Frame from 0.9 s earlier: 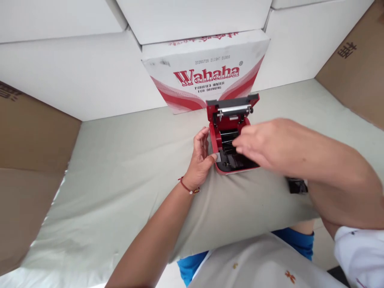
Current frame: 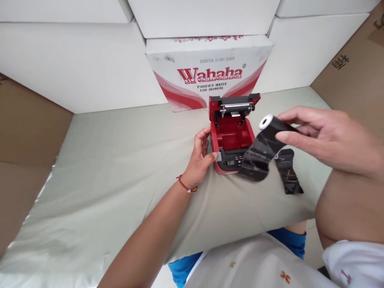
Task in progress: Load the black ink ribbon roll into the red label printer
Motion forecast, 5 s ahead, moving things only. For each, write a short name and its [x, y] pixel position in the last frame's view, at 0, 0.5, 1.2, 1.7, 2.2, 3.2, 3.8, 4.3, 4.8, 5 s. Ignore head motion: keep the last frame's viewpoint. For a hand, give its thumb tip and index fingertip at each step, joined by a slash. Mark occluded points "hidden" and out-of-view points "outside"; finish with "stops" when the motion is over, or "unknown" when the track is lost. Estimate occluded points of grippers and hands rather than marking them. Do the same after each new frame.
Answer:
black ink ribbon roll with white core: [277, 130] [269, 179] stops
black ink ribbon roll with white core: [285, 157] [285, 154] [272, 138] [233, 136] [231, 139] stops
left hand: [220, 154]/[211, 129] [219, 154]/[210, 130] [218, 153]/[211, 130] [217, 152]/[211, 131] [234, 173]/[241, 161] [237, 170]/[254, 167] [224, 169]/[230, 153] [221, 155]/[209, 122] [222, 153]/[211, 124] [223, 154]/[212, 125]
right hand: [271, 136]/[268, 132] [288, 151]/[280, 146] [275, 145]/[265, 138] [240, 135]/[233, 134] [251, 104]/[241, 103] [247, 144]/[244, 154] unknown

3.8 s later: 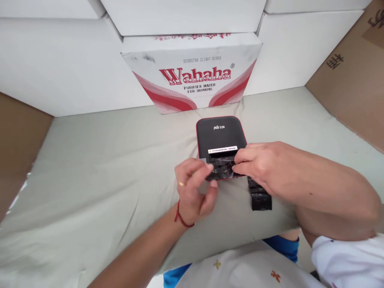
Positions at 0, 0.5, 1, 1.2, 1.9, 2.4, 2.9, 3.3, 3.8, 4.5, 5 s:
black ink ribbon roll with white core: [260, 194] [260, 194] [260, 194] [260, 194] [260, 194] [257, 168] [238, 150] [214, 142] [212, 148] [216, 142] [216, 142]
black ink ribbon roll with white core: [217, 144] [217, 144] [217, 144] [218, 146] [288, 135] [276, 164] stops
left hand: [208, 177]/[212, 162] [205, 163]/[194, 126] [206, 161]/[196, 128] [207, 161]/[198, 129] [207, 161]/[199, 129] [207, 161]/[198, 130] [208, 160]/[199, 129] [209, 161]/[199, 129] [222, 184]/[231, 176] [225, 180]/[230, 166] [224, 176]/[234, 174]

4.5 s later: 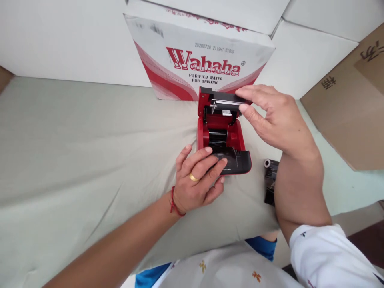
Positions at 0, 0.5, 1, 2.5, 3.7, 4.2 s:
black ink ribbon roll with white core: [218, 138] [218, 138] [218, 138] [218, 138] [262, 163] [248, 180]
left hand: [220, 179]/[231, 163] [220, 174]/[231, 172] [218, 173]/[231, 174] [205, 157]/[196, 119] [204, 156]/[201, 121] [204, 155]/[201, 122]
right hand: [241, 105]/[229, 91] [243, 125]/[224, 127] [243, 146]/[231, 157] unknown

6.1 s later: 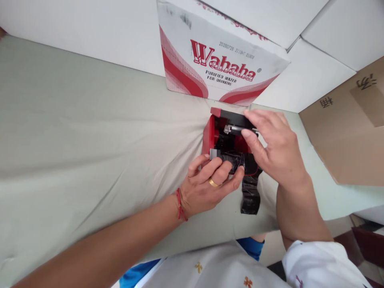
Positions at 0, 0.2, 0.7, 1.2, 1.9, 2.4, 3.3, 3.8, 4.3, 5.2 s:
black ink ribbon roll with white core: [250, 188] [250, 188] [250, 188] [250, 188] [250, 188] [250, 188] [251, 181] [254, 142] [230, 138] [226, 140]
black ink ribbon roll with white core: [226, 143] hidden hidden hidden [231, 141] [242, 138] [276, 170] stops
left hand: [229, 175]/[245, 175] [227, 177]/[248, 177] [221, 173]/[233, 159] [214, 154]/[208, 118] [217, 156]/[215, 123] [218, 156]/[216, 123] [216, 155]/[215, 124] [217, 154]/[216, 123] [217, 156]/[216, 123] [225, 181]/[244, 174]
right hand: [244, 131]/[237, 114] [239, 153]/[229, 142] [241, 159]/[230, 149] [244, 182]/[233, 172] [236, 138]/[228, 136] [245, 146]/[242, 136] [252, 171]/[243, 167] [258, 149]/[249, 137] [231, 134]/[223, 124] [241, 186]/[227, 173]

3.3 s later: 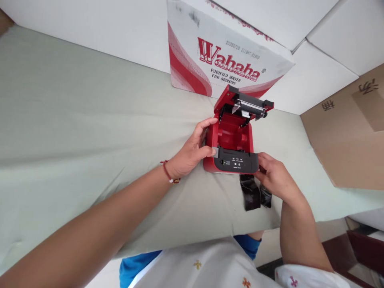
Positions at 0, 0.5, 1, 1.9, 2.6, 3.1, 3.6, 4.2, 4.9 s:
black ink ribbon roll with white core: [250, 180] [254, 141] [230, 137] stops
left hand: [218, 153]/[217, 122] [218, 151]/[218, 121] [218, 153]/[218, 122] [225, 177]/[244, 171] [228, 174]/[238, 176] [227, 170]/[237, 174] [215, 152]/[212, 124] [219, 155]/[214, 116] [219, 154]/[215, 119]
right hand: [251, 169]/[243, 165] [258, 147]/[249, 135] [232, 133]/[224, 123] [241, 183]/[228, 169] [251, 130]/[241, 116] [242, 155]/[235, 146] [230, 186]/[222, 173] [239, 174]/[230, 166] [233, 141]/[231, 138]

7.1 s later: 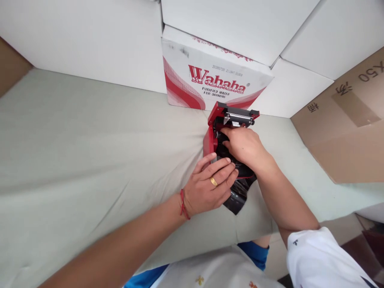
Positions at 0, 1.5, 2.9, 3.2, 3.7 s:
left hand: [227, 180]/[240, 172] [240, 187]/[246, 180] [219, 160]/[212, 123] stops
right hand: [227, 140]/[221, 135] [248, 160]/[230, 149] [230, 146]/[224, 143] [231, 145]/[226, 141] [239, 149]/[233, 139]

